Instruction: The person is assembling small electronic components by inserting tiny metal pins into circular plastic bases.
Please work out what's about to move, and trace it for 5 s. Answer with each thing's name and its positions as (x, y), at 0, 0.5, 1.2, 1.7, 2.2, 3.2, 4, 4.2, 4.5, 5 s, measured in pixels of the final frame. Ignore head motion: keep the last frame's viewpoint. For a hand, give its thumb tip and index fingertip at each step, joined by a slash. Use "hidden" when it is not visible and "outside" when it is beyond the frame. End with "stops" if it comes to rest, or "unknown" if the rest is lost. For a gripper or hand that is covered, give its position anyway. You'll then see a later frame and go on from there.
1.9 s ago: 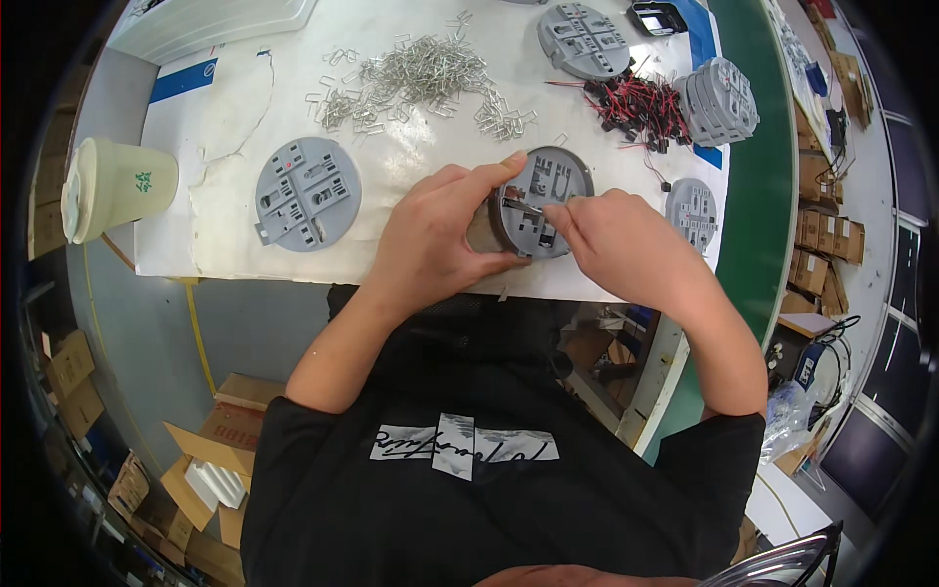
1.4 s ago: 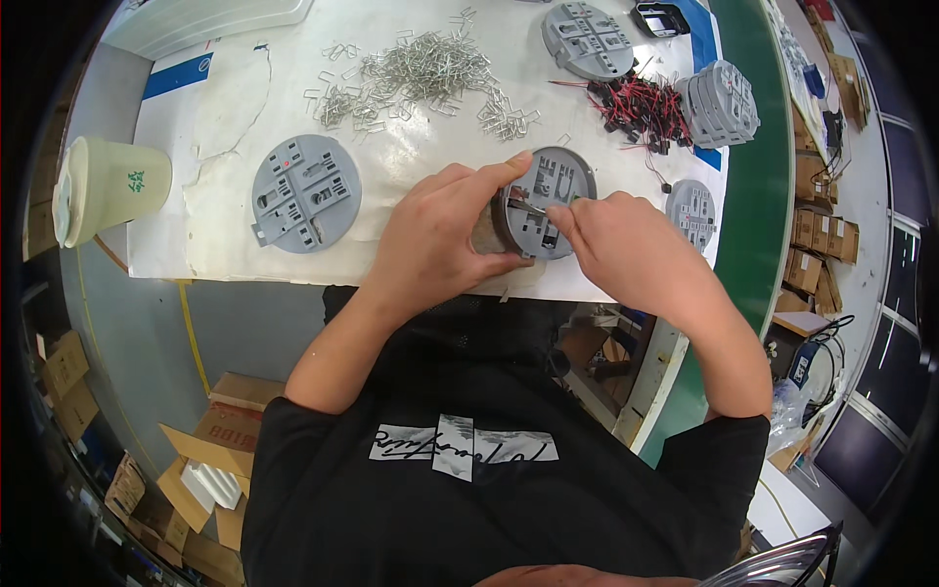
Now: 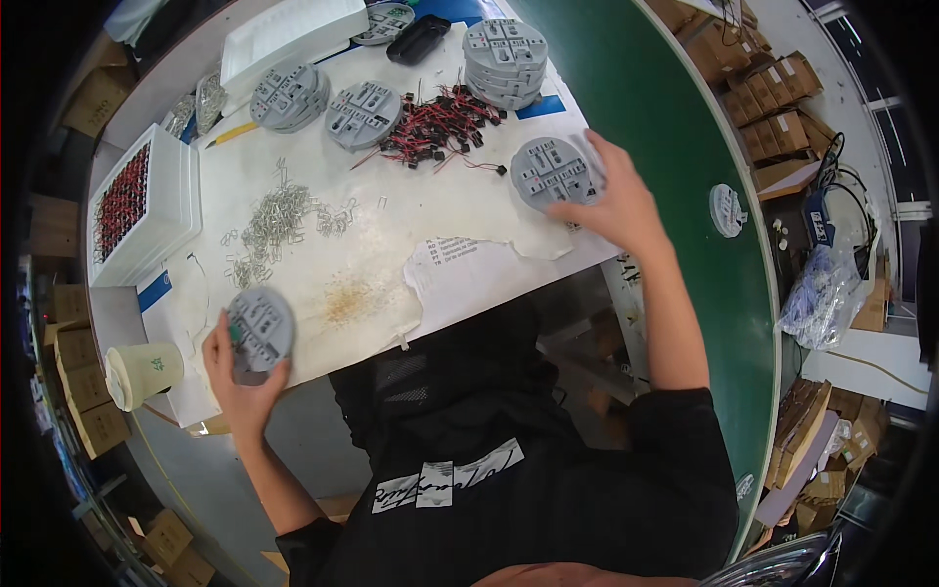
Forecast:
round gray plastic base: (260, 329) (358, 297) (362, 281) (379, 279) (379, 278) (398, 271) (398, 271) (398, 271) (398, 271) (402, 280)
small dark-handled screwdriver: (588, 156) (498, 143) (483, 169) (505, 179) (520, 199) (431, 320) (434, 352) (465, 310) (447, 283) (440, 299)
small black component with red and black wires: (500, 170) (496, 168) (476, 184) (472, 207) (469, 211) (407, 316) (392, 348) (446, 311) (429, 282) (439, 280)
left hand: (281, 365)/(227, 314) (373, 343)/(329, 253) (390, 330)/(340, 237) (400, 329)/(362, 249) (397, 322)/(361, 243) (396, 326)/(399, 320) (383, 347)/(384, 350) (390, 326)/(385, 328) (388, 294)/(380, 292) (422, 319)/(387, 263)
right hand: (572, 197)/(599, 143) (511, 179)/(514, 155) (493, 183)/(498, 176) (476, 199)/(478, 193) (482, 207)/(473, 194) (412, 330)/(415, 308) (422, 371)/(420, 351) (450, 322)/(445, 307) (437, 290)/(432, 275) (468, 293)/(445, 282)

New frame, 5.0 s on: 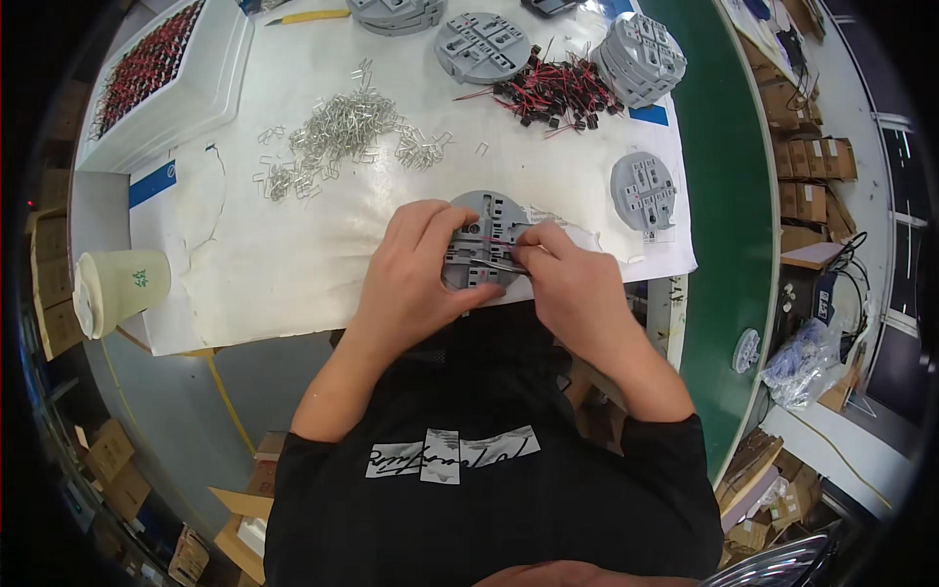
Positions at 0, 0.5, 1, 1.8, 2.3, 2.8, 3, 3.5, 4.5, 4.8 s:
round gray plastic base: (483, 239) (485, 239) (486, 237) (497, 231) (499, 233) (499, 231) (473, 243) (709, 161) (751, 210) (751, 210)
round gray plastic base: (643, 192) (643, 192) (643, 192) (643, 192) (643, 192) (643, 192) (643, 192) (643, 192) (636, 187) (618, 193)
small dark-handled screwdriver: (508, 269) (522, 264) (531, 265) (638, 226) (615, 250) (626, 248) (522, 259) (582, 249) (663, 235) (655, 243)
left hand: (483, 285)/(471, 216) (493, 281)/(469, 218) (500, 281)/(471, 220) (503, 254)/(483, 209) (502, 255)/(485, 210) (502, 249)/(482, 204) (424, 238)/(417, 213) (384, 246)/(386, 232) (435, 242)/(443, 230) (507, 234)/(509, 182)
right hand: (537, 270)/(520, 252) (537, 263)/(523, 246) (542, 262)/(530, 243) (592, 218)/(585, 250) (611, 216)/(573, 254) (585, 235)/(571, 245) (509, 263)/(510, 215) (724, 191)/(743, 167) (641, 234)/(660, 215) (636, 235)/(651, 219)

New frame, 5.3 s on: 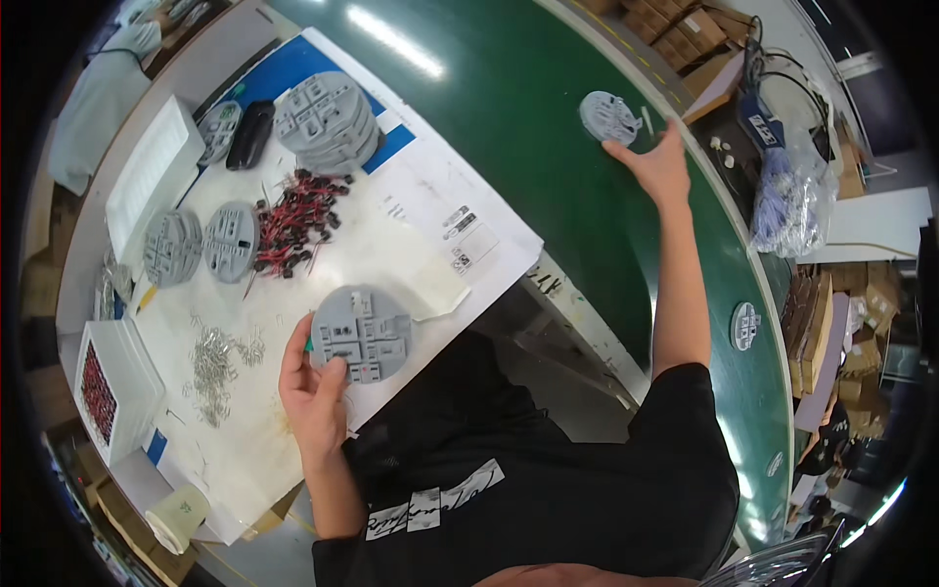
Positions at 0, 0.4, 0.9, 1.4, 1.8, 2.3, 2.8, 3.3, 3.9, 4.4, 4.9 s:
round gray plastic base: (609, 119) (586, 102) (565, 111) (574, 116) (363, 516) stops
round gray plastic base: (361, 335) (360, 353) (351, 357) (314, 370) (308, 378) (312, 387) (296, 396) (289, 400) (289, 400) (317, 372) (332, 367)
small dark-handled screwdriver: (650, 126) (632, 96) (628, 165) (443, 203) (324, 243) (331, 203) (384, 276) (357, 360) (365, 372) (360, 357) (388, 367)
small black component with red and black wires: hidden hidden hidden hidden hidden (325, 234) (316, 327) (283, 415) (290, 422) (326, 375) (328, 377)
left hand: (340, 361)/(312, 315) (340, 383)/(309, 338) (331, 386)/(298, 348) (313, 401)/(274, 387) (338, 407)/(277, 371) (346, 418)/(289, 378) (330, 398)/(274, 371) (314, 409)/(301, 397) (318, 409)/(298, 399) (341, 390)/(327, 375) (365, 390)/(306, 359)
right hand: (606, 143)/(672, 115) (571, 145)/(628, 96) (551, 157)/(612, 111) (566, 121)/(582, 107) (330, 259)/(324, 249) (349, 225)/(342, 212) (346, 301)/(342, 290) (328, 387)/(308, 377) (337, 394)/(321, 383) (367, 355)/(346, 349) (386, 362)/(369, 344)

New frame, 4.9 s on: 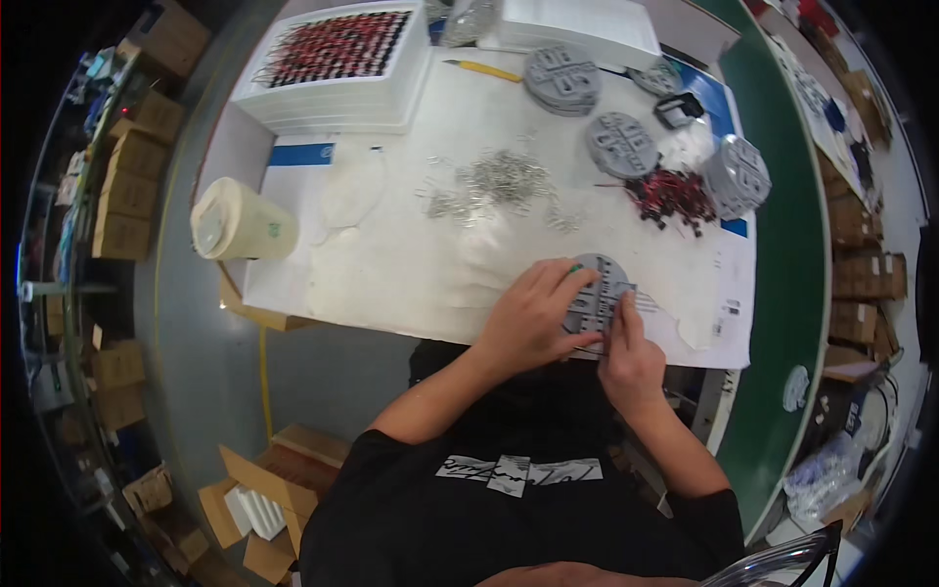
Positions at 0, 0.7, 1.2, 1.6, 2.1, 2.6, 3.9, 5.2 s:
small dark-handled screwdriver: (607, 335) (595, 206) (633, 237) (628, 229) (625, 246) (626, 275) (696, 271) (588, 305)
left hand: (591, 334)/(591, 271) (558, 301)/(555, 259) (571, 301)/(571, 278) (572, 303)/(573, 281) (570, 303)/(571, 280) (565, 302)/(569, 279) (598, 344)/(615, 269) (578, 340)/(573, 250)
right hand: (608, 329)/(614, 308) (608, 224)/(606, 217) (603, 259)/(617, 242) (599, 258)/(617, 244) (597, 262)/(608, 265) (605, 272)/(601, 259) (705, 251)/(672, 246) (600, 307)/(619, 323)

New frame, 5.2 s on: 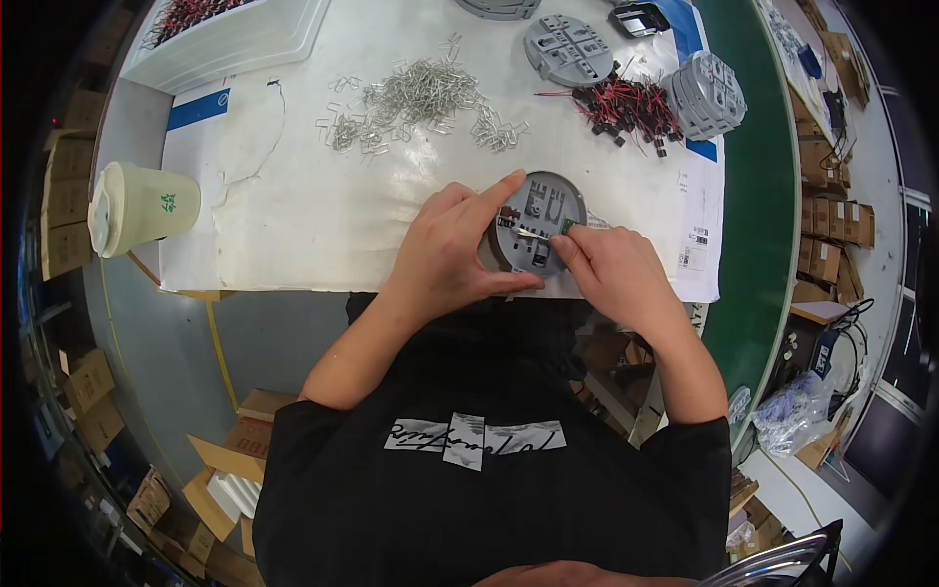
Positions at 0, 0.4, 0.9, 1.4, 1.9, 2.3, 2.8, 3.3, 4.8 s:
round gray plastic base: (538, 223) (539, 222) (537, 223) (537, 221) (518, 214) (769, 239) (762, 339) stops
round gray plastic base: (717, 90) (717, 90) (717, 90) (717, 90) (717, 90) (717, 90) (722, 86) (541, 221) (551, 212)
small dark-handled screwdriver: (543, 238) (540, 235) (536, 231) (532, 230) (541, 274) (784, 255) (746, 99) (615, 227) (566, 245)
left hand: (531, 280)/(522, 175) (531, 279)/(521, 174) (524, 275)/(518, 170) (521, 275)/(514, 173) (488, 235)/(500, 196) (457, 210)/(467, 195) (469, 234)/(476, 218) (514, 271)/(532, 182) (550, 247)/(560, 179)
right hand: (556, 240)/(579, 259) (554, 238)/(576, 259) (551, 234)/(580, 256) (551, 239)/(580, 260) (533, 275)/(550, 245) (780, 244)/(781, 253) (730, 104)/(728, 96) (615, 215)/(610, 203) (577, 246)/(578, 229)

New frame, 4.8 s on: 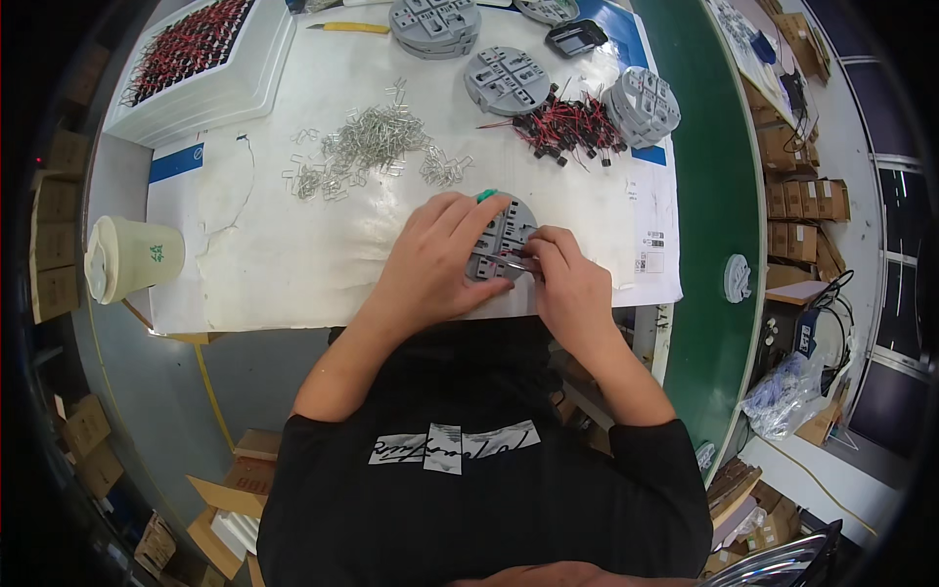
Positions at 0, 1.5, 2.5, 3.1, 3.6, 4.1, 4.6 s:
round gray plastic base: (496, 238) (465, 247) (489, 255) (478, 248) (479, 251) (480, 259) (477, 263)
small dark-handled screwdriver: (521, 266) (409, 128) (454, 157) (544, 147) (550, 165) (503, 173) (510, 170)
small black component with red and black wires: (525, 254) (484, 255) (516, 265) (511, 258) (511, 262) (512, 271) (510, 273)
left hand: (503, 269)/(503, 206) (456, 290)/(443, 222) (494, 298)/(485, 231) (495, 292)/(481, 216) (487, 294)/(471, 215) (485, 301)/(472, 223) (482, 304)/(471, 231)
right hand: (532, 266)/(530, 249) (415, 148)/(416, 144) (464, 176)/(461, 164) (512, 171)/(511, 166) (526, 182)/(529, 173) (519, 192)/(521, 179) (532, 191)/(530, 180)

